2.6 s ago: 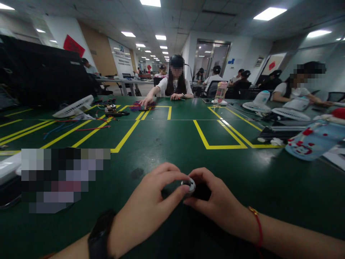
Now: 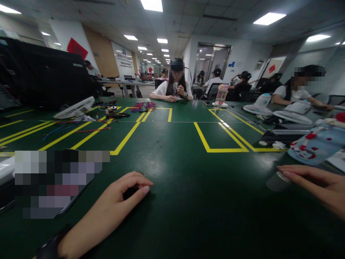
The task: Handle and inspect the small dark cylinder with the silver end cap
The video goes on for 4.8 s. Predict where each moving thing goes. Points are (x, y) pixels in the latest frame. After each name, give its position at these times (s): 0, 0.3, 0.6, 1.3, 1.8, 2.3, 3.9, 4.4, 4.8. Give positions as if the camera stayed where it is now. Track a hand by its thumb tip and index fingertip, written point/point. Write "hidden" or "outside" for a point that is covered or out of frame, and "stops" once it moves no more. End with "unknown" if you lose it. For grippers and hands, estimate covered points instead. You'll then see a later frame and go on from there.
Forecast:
small dark cylinder with silver end cap: (278, 182) (269, 177) (187, 191) (186, 191) (205, 182) (301, 164) (295, 166) (295, 166) (257, 171)
tiny dark metal gear: hidden hidden (189, 183) hidden hidden (178, 196) hidden hidden hidden
left hand: (150, 186)/(154, 187) (150, 186)/(154, 187) (152, 189)/(156, 189) (182, 181)/(188, 185) (175, 188)/(178, 189) (149, 182)/(152, 182) (150, 186)/(153, 190) stops

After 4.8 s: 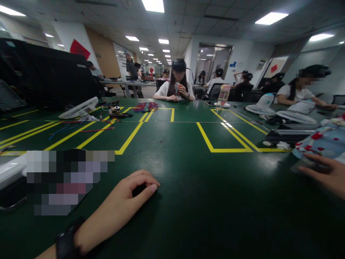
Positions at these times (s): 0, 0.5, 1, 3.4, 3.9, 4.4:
small dark cylinder with silver end cap: (262, 171) (192, 180) (197, 180) (303, 169) (303, 169) (295, 164)
left hand: (157, 185)/(160, 190) (172, 179)/(176, 176) (183, 175)/(186, 178) (161, 174)/(164, 170) stops

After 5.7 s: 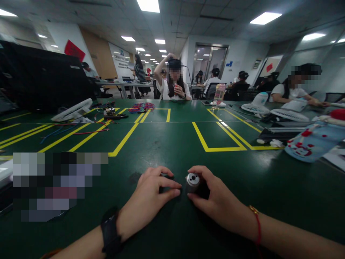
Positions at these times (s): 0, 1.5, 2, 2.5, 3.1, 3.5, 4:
small dark cylinder with silver end cap: (192, 183) (284, 165) (284, 165) (281, 162) (183, 188) (185, 188) (202, 182)
tiny dark metal gear: (193, 178) hidden hidden hidden (185, 182) (185, 182) hidden
left hand: (179, 191)/(183, 186) (151, 177)/(155, 174) (150, 176)/(154, 176) (150, 177)/(155, 176) (166, 181)/(170, 174) (182, 176)/(186, 183) (175, 189)/(180, 188)

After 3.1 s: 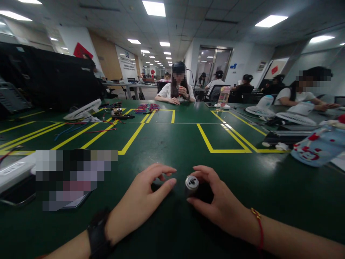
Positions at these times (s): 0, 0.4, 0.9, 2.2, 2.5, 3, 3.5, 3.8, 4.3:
small dark cylinder with silver end cap: (191, 186) (193, 186) (210, 181) hidden (292, 165) (292, 165) (293, 166) (209, 181) (193, 185)
left hand: (175, 179)/(179, 172) (191, 174)/(195, 181) (183, 187)/(188, 187) (161, 178)/(164, 181) (161, 179)/(164, 182) (161, 179)/(163, 183) (161, 179)/(164, 183) (161, 179)/(162, 183) (193, 179)/(197, 184)
right hand: (194, 200)/(194, 170) (194, 199)/(195, 173) (211, 187)/(208, 166) (272, 152)/(273, 152) (298, 157)/(304, 158) (298, 157)/(308, 159) (288, 162)/(296, 155) (214, 187)/(209, 165) (192, 199)/(193, 171)

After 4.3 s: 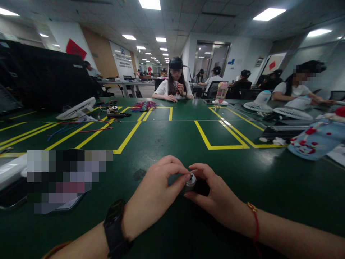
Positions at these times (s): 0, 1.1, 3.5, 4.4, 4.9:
small dark cylinder with silver end cap: (190, 182) (272, 155) hidden (194, 186) (202, 183)
tiny dark metal gear: (190, 176) (185, 190) hidden (195, 179) (189, 185)
left hand: (189, 176)/(194, 181) (155, 175)/(160, 176) (156, 176)/(158, 180) (191, 176)/(196, 181) (184, 189)/(187, 191)
right hand: (189, 196)/(190, 168) (268, 159)/(271, 147) unknown

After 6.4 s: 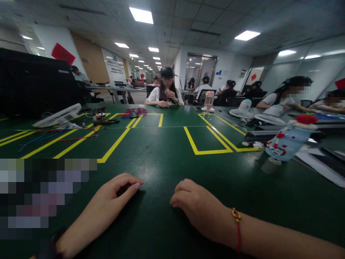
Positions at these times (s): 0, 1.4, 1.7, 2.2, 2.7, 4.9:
small dark cylinder with silver end cap: (270, 166) (270, 166) (262, 164) (170, 191) (178, 190) (261, 166)
tiny dark metal gear: hidden hidden hidden (174, 186) (180, 184) hidden
left hand: (141, 184)/(143, 186) (141, 184)/(145, 188) (143, 184)/(146, 188) (146, 184)/(150, 185) (169, 181)/(173, 184) (122, 186)/(135, 181)

